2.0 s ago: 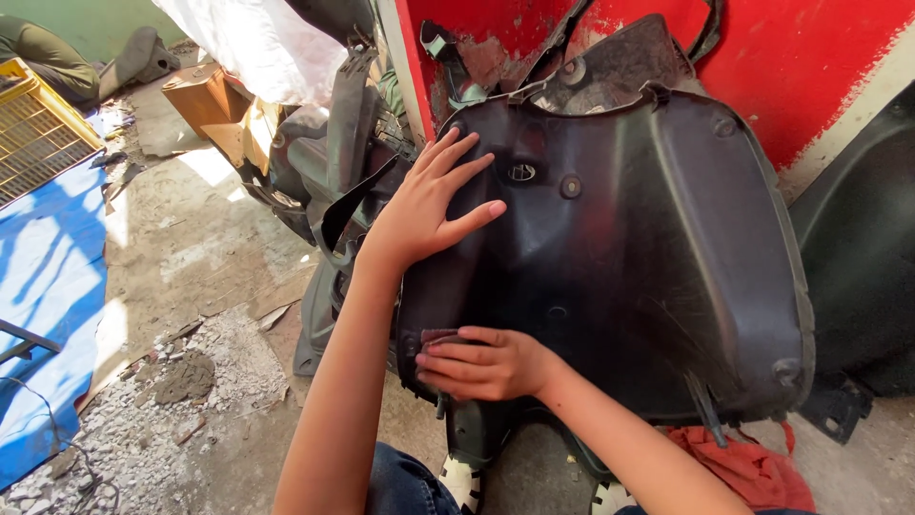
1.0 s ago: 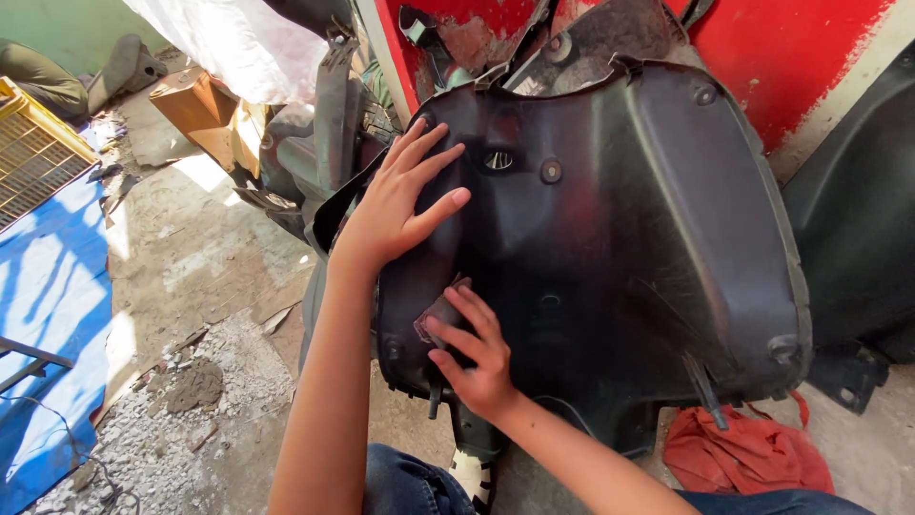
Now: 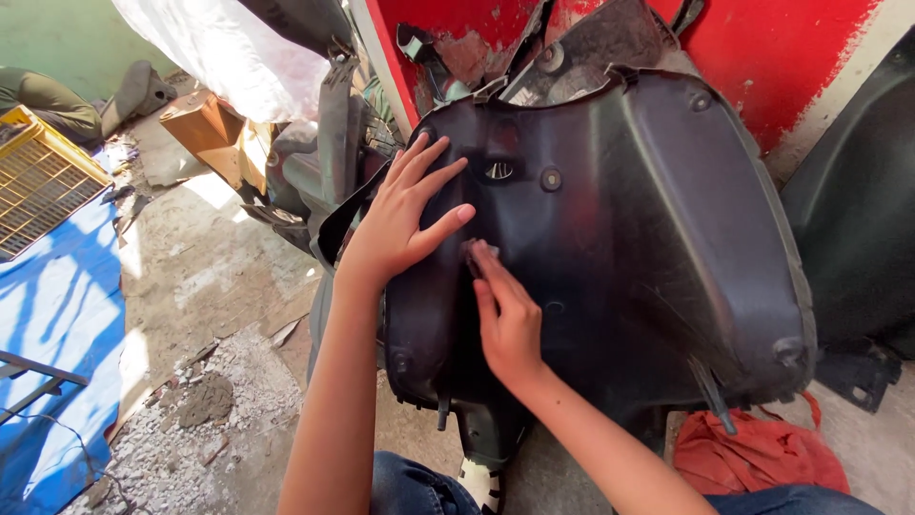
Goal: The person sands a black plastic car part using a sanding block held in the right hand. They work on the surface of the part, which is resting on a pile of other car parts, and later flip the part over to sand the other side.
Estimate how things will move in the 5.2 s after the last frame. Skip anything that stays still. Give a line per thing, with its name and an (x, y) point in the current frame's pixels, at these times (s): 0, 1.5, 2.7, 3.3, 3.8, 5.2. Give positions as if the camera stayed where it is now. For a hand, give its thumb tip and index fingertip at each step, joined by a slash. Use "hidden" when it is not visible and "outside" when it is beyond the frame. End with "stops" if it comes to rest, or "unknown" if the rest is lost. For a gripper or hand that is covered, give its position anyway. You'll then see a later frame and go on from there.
folded piece of sandpaper: (476, 256) (481, 188) (477, 204) (483, 228) (480, 242) (476, 268)
left hand: (471, 214)/(462, 162) (476, 224)/(470, 151) (473, 220)/(452, 138) (471, 215)/(453, 140) (467, 213)/(448, 143) (476, 235)/(460, 154)
right hand: (477, 281)/(477, 245) (482, 214)/(482, 178) (476, 229)/(474, 197) (476, 250)/(479, 217) (482, 278)/(483, 235) (487, 307)/(478, 262)

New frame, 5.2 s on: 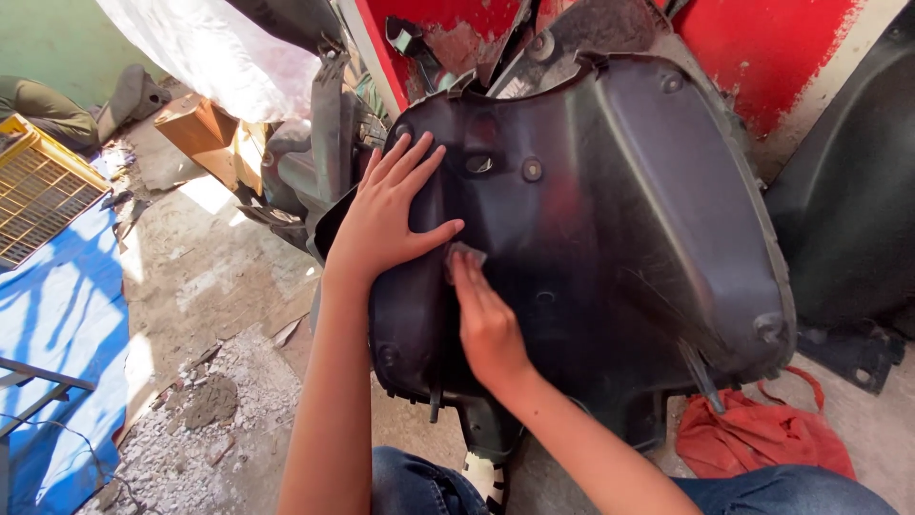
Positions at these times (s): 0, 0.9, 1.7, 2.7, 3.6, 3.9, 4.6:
folded piece of sandpaper: (463, 260) (486, 262) (478, 289) (461, 324) (462, 330) (474, 333) (482, 332)
right hand: (475, 299)/(464, 254) (485, 298)/(477, 259) (478, 324)/(471, 290) (464, 354)/(457, 332) (461, 365)/(457, 338) (472, 359)/(465, 337) (484, 358)/(472, 339)

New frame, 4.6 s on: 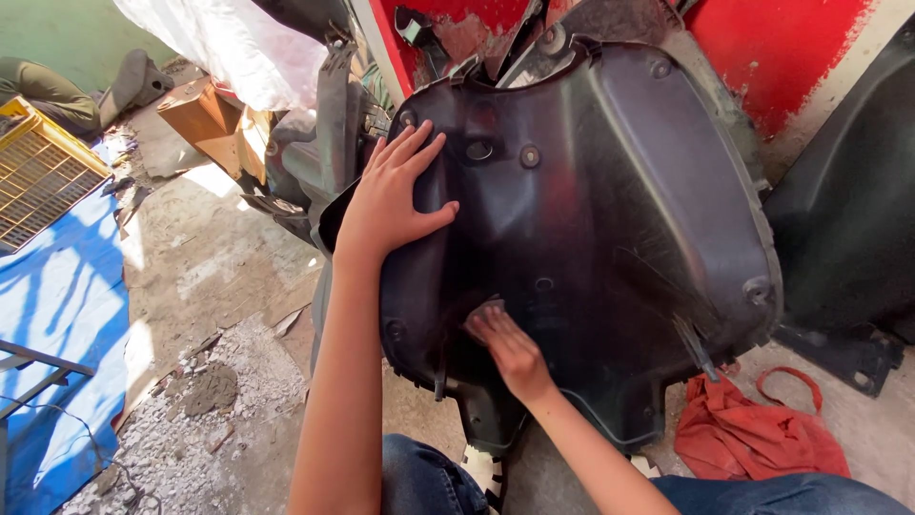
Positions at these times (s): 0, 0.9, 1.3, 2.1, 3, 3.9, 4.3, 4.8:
black plastic body panel: (569, 237) (575, 238) (580, 238) (586, 235) (589, 239) (588, 244) (585, 242) (580, 238)
folded piece of sandpaper: (485, 318) (485, 324) (494, 306) (520, 283) (479, 287) (490, 262) (493, 257) (543, 252)
right hand: (486, 343)/(475, 324) (491, 341)/(482, 324) (492, 330)/(485, 307) (506, 310)/(499, 286) (493, 317)/(477, 285) (503, 291)/(487, 253) (509, 288)/(490, 246) (548, 281)/(532, 243)

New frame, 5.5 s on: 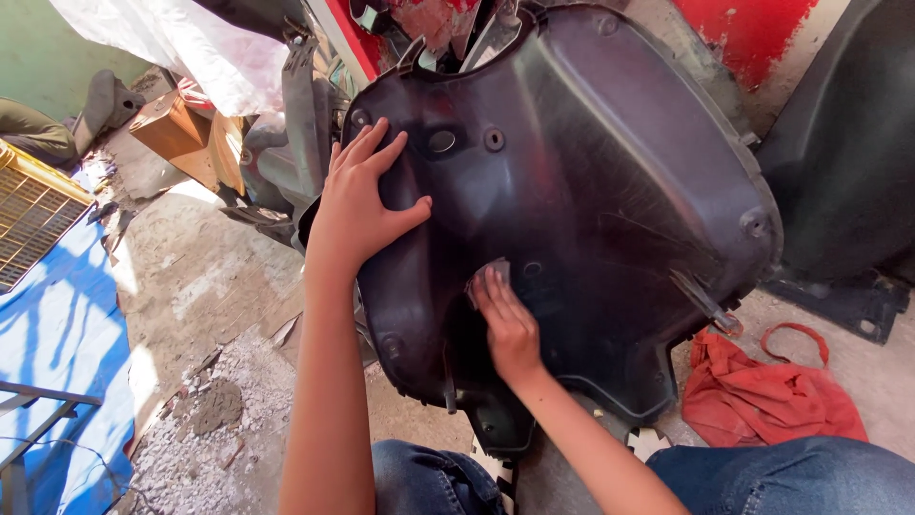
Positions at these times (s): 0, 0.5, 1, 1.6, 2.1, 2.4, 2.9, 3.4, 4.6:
folded piece of sandpaper: (488, 280) (518, 272) (532, 269) (448, 336) (435, 375) (451, 343) (436, 367) (453, 341) (458, 345)
right hand: (502, 299)/(484, 268) (520, 295)/(501, 271) (543, 298)/(522, 261) (467, 376)/(443, 336) (462, 388)/(434, 370) (468, 373)/(449, 348) (461, 382)/(440, 362) (473, 366)/(449, 339) (473, 367)/(465, 341)

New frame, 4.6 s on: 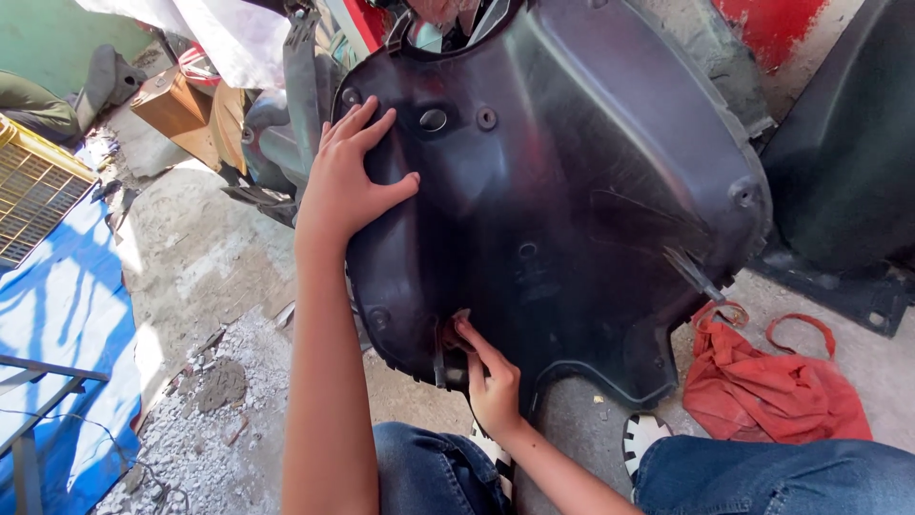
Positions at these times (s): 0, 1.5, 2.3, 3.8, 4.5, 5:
black plastic body panel: (549, 205) (549, 207) (548, 208) (527, 228) (511, 235) (508, 237)
folded piece of sandpaper: (457, 328) (458, 315) (455, 316) (701, 85) (708, 159) (698, 151)
left hand: (414, 181)/(393, 109) (412, 184)/(393, 111) (416, 187)/(394, 113) (382, 260)/(397, 248) (393, 158)/(384, 178) (385, 182)/(392, 181)
right hand: (473, 349)/(465, 323) (475, 342)/(453, 316) (484, 337)/(457, 310) (723, 96)/(725, 68) (717, 179)/(725, 163) (707, 166)/(717, 156)

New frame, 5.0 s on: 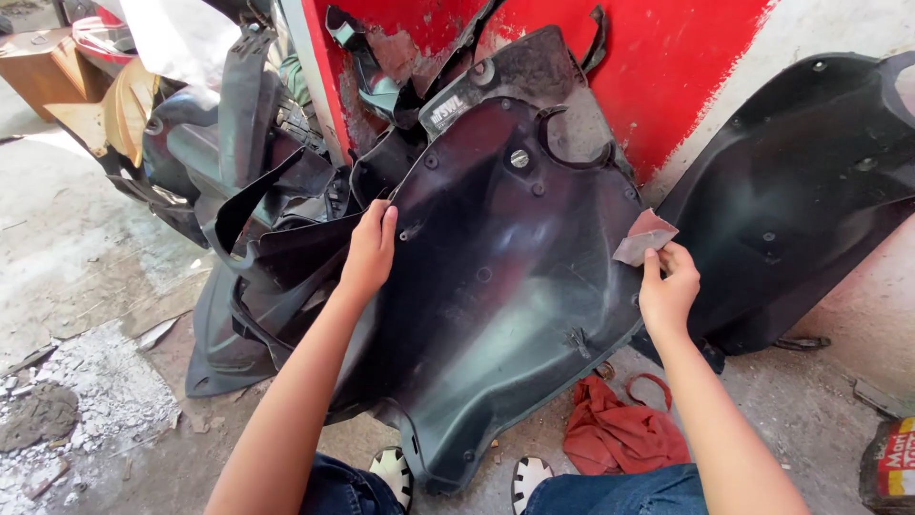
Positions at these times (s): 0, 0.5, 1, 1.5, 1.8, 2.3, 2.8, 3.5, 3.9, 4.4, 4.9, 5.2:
black plastic body panel: (493, 279) (476, 284) (473, 344) (506, 385) (480, 398) (514, 382) (536, 362) (544, 355) (539, 356) (542, 356) stops
folded piece of sandpaper: (645, 237) (663, 267) (632, 343) (675, 279) (663, 296) (634, 305) (591, 298) (598, 289) (600, 285) (595, 289) (579, 288) (573, 288)
left hand: (392, 208)/(395, 208) (409, 168)/(402, 174) (435, 239)/(430, 240) (519, 274)/(505, 277) (513, 307)/(507, 306) (546, 297)/(546, 275) (544, 302)/(574, 291) (547, 298)/(578, 285) (540, 296)/(570, 292) (547, 294)/(569, 282) (539, 289)/(557, 274) (547, 297)/(560, 275)
right hand: (651, 250)/(657, 244) (671, 276)/(663, 273) (626, 350)/(621, 356) (679, 286)/(667, 276) (671, 297)/(668, 293) (636, 308)/(642, 297) (585, 311)/(592, 299) (592, 299)/(598, 286) (590, 295)/(594, 282) (591, 293)/(594, 284) (558, 301)/(566, 285) (548, 304)/(555, 286)

